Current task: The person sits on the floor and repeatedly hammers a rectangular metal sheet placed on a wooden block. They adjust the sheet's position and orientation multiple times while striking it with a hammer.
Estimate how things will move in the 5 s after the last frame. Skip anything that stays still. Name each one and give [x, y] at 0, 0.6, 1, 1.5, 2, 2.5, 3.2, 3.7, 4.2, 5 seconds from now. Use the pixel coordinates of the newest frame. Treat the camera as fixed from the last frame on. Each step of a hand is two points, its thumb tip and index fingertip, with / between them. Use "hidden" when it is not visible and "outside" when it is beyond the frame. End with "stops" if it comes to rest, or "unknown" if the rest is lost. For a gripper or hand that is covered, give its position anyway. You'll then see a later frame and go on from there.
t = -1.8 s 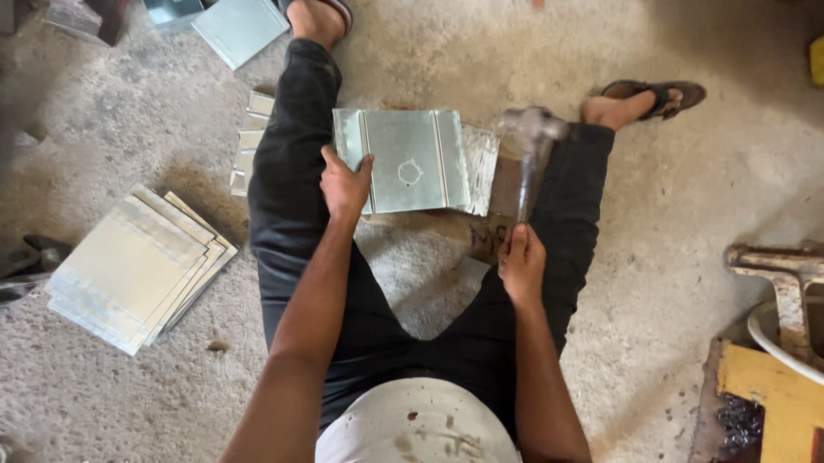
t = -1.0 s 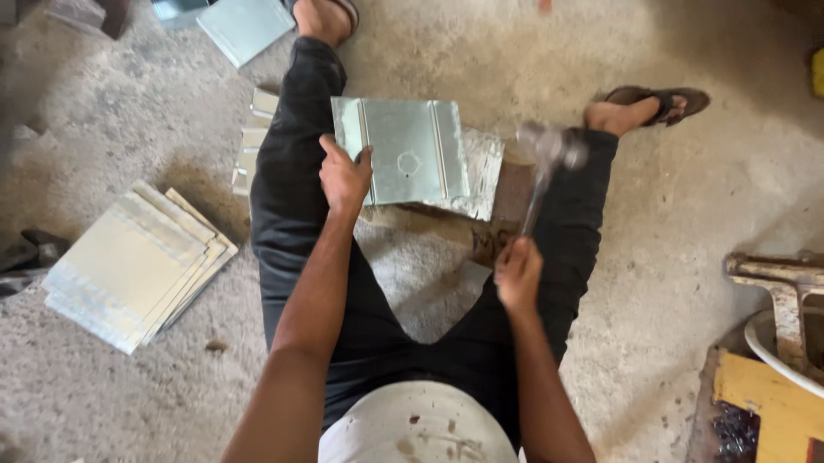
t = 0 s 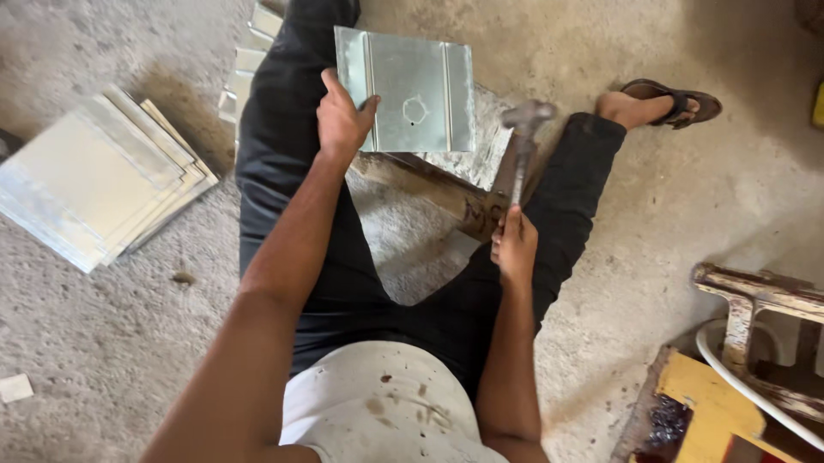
grooved metal sheet with circular mark: [406, 93] [411, 96] [420, 99] [418, 96] [419, 97] [421, 98] [420, 106] [420, 105] [420, 113] [420, 117]
hammer: [521, 161] [505, 181] [609, 188] [487, 190] [737, 388] [748, 273] [754, 285] [538, 165] [504, 191] [497, 177]
left hand: [378, 100]/[336, 76] [381, 100]/[340, 81] [393, 102]/[344, 77] [390, 99]/[351, 81] [392, 101]/[352, 80] [393, 102]/[356, 84] [392, 112]/[353, 92] [391, 105]/[352, 85] [394, 105]/[356, 81] [394, 99]/[353, 69]
right hand: [517, 210]/[502, 231] [498, 220]/[490, 237] [576, 263]/[547, 259] [501, 236]/[493, 249] [678, 335]/[698, 316] [667, 298]/[629, 281] [688, 299]/[645, 276] [533, 235]/[518, 247] [487, 232]/[484, 239] [498, 225]/[489, 238]

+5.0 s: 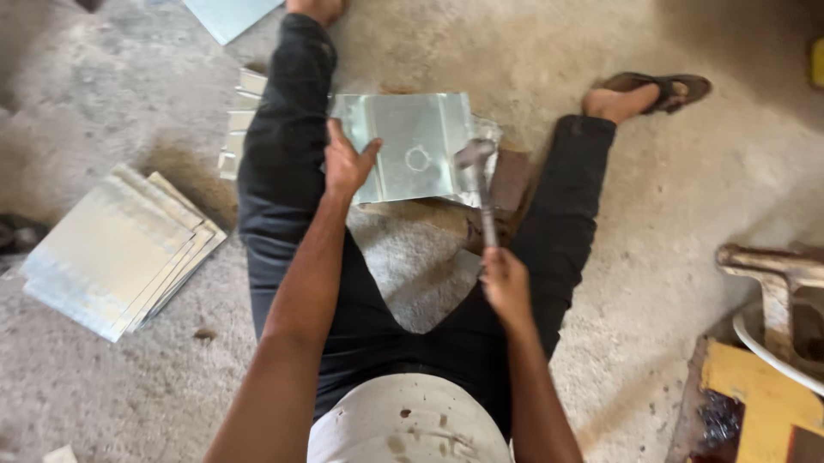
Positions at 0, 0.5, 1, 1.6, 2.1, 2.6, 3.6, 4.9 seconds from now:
grooved metal sheet with circular mark: [406, 147] [409, 144] [407, 154] [410, 150] [407, 146] [410, 147] [412, 153] [414, 178]
hammer: [484, 199] [559, 207] [750, 353] [738, 277] [536, 159] [473, 180] [711, 203] [530, 166]
left hand: [379, 132]/[338, 108] [380, 139]/[345, 123] [380, 139]/[336, 123] [381, 138]/[343, 119] [381, 139]/[342, 119] [380, 137]/[341, 115] [383, 143]/[344, 122] [382, 162]/[343, 143]
right hand: [490, 245]/[482, 257] [504, 256]/[502, 268] [670, 329]/[638, 286] [692, 296]/[646, 271] [536, 234]/[522, 254] [486, 230]/[480, 239] [670, 251]/[624, 240] [544, 225]/[517, 243]

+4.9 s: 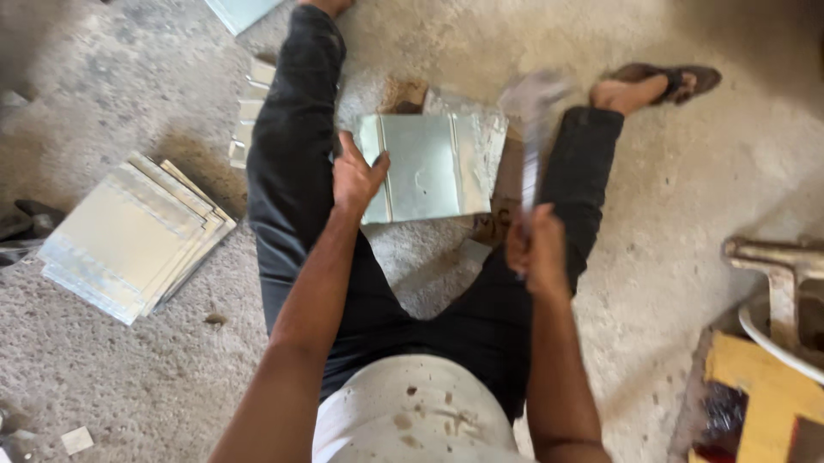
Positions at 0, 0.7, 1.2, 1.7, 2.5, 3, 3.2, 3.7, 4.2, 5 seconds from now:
grooved metal sheet with circular mark: [417, 167] [418, 163] [418, 163] [418, 166] [419, 167] [420, 166] [415, 164] [419, 169] [414, 149] [407, 89]
hammer: [532, 154] [539, 150] [471, 173] [708, 287] [471, 167] [711, 254] [471, 155] [687, 213] [540, 124] [506, 191]
left hand: [385, 151]/[347, 132] [387, 155]/[349, 138] [389, 148]/[350, 136] [388, 150]/[350, 138] [391, 152]/[350, 136] [391, 151]/[353, 138] [389, 151]/[347, 134] [389, 155]/[352, 145] [382, 141]/[343, 122] [410, 215]/[402, 213]
right hand: [545, 212]/[518, 232] [556, 214]/[532, 243] [483, 214]/[478, 227] [620, 255]/[587, 229] [488, 205]/[480, 226] [653, 244]/[616, 214] [479, 197]/[471, 220] [590, 212]/[560, 205] [541, 188]/[515, 205] [494, 219]/[486, 235]

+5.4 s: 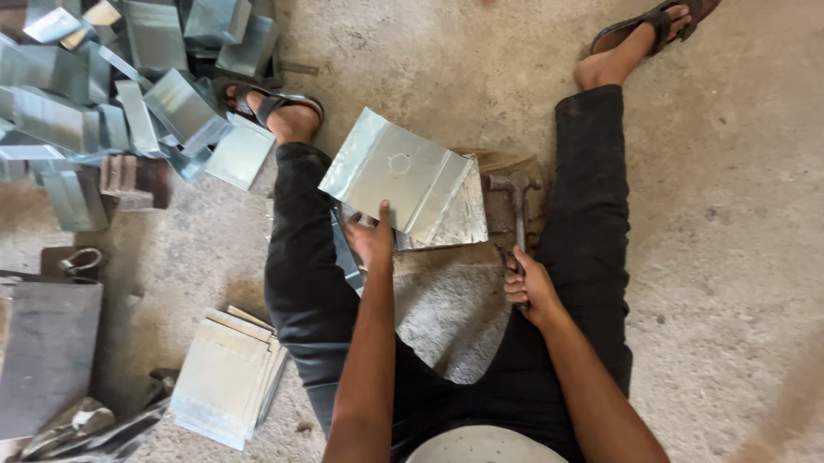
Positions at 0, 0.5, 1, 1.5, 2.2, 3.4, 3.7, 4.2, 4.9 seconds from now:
grooved metal sheet with circular mark: [397, 176] [406, 161] [426, 146] [430, 143] [432, 142] [426, 150] [421, 148] [414, 145] [410, 158]
hammer: [519, 221] [515, 217] [506, 222] [465, 221] [443, 238] [485, 221] [501, 208] [476, 220] [494, 212]
left hand: [385, 207]/[351, 215] [395, 176]/[374, 189] [408, 162]/[391, 171] [409, 158]/[393, 164] [410, 159]/[398, 166] [404, 164]/[385, 165] [400, 164]/[385, 165] [395, 167]/[377, 166] [391, 174]/[377, 175]
right hand: [517, 246]/[514, 267] [513, 250]/[508, 266] [502, 253]/[496, 242] [473, 257]/[473, 233] [451, 272]/[451, 240] [486, 257]/[491, 227] [494, 255]/[504, 223] [492, 251]/[497, 225] [500, 241]/[509, 213]

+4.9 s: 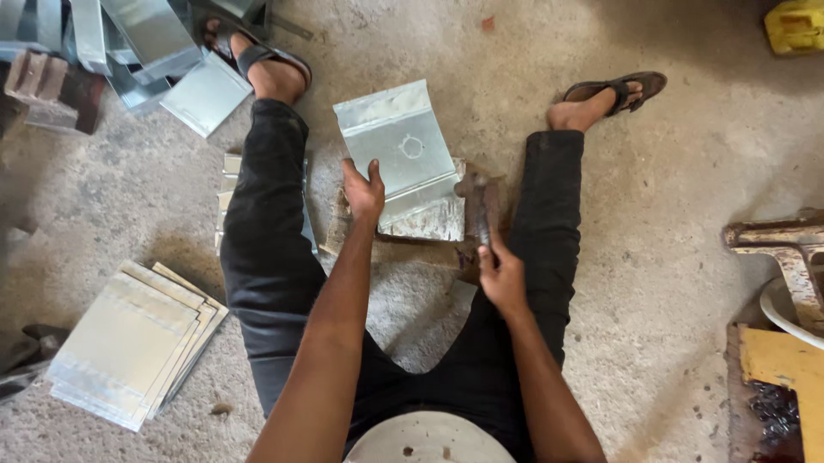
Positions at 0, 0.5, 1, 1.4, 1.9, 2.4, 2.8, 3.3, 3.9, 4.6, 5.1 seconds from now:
grooved metal sheet with circular mark: [398, 148] [389, 138] [394, 200] [400, 207] [385, 181] [392, 180] [394, 177] [390, 179] [389, 180] [391, 187] [386, 189]
hammer: [483, 216] [482, 212] [485, 219] [493, 233] [467, 235] [454, 252] [732, 399] [579, 215] [510, 209] [605, 186] [456, 226]
left hand: [375, 160]/[359, 158] [372, 156]/[351, 156] [353, 240]/[306, 229] [356, 198]/[331, 179] [346, 195]/[321, 183] [361, 183]/[324, 168] [359, 185]/[331, 170] [354, 189]/[326, 174] [354, 188]/[323, 174] [356, 197]/[322, 179] [349, 196]/[318, 178]
right hand: [485, 244]/[495, 219] [476, 244]/[485, 223] [478, 243]/[487, 222] [486, 253]/[494, 234] [465, 276]/[456, 275] [465, 277]/[458, 300] [637, 326]/[599, 311] [573, 280]/[541, 291] [527, 268]/[509, 281] [578, 257]/[557, 270] [475, 265]/[467, 287]

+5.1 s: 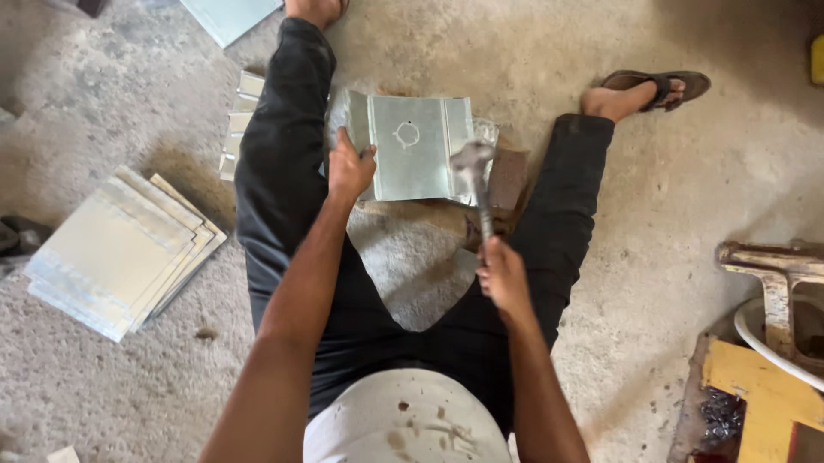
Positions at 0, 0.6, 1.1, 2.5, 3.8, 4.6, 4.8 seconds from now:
grooved metal sheet with circular mark: [411, 147] [411, 146] [411, 145] [412, 160] [413, 163] stops
hammer: [482, 195] [477, 196] [565, 225] [491, 200] [513, 189] [518, 173] [738, 233]
left hand: [372, 148]/[343, 124] [372, 149]/[343, 129] [371, 149]/[343, 130] [371, 161]/[341, 141] [371, 167]/[342, 148] [372, 171]/[342, 145] [372, 170]/[347, 151]
right hand: [494, 236]/[481, 257] [483, 230]/[475, 246] [515, 244]/[506, 258] [488, 238]/[484, 237] [495, 230]/[490, 236] [516, 225]/[509, 243] [699, 258]/[649, 238]

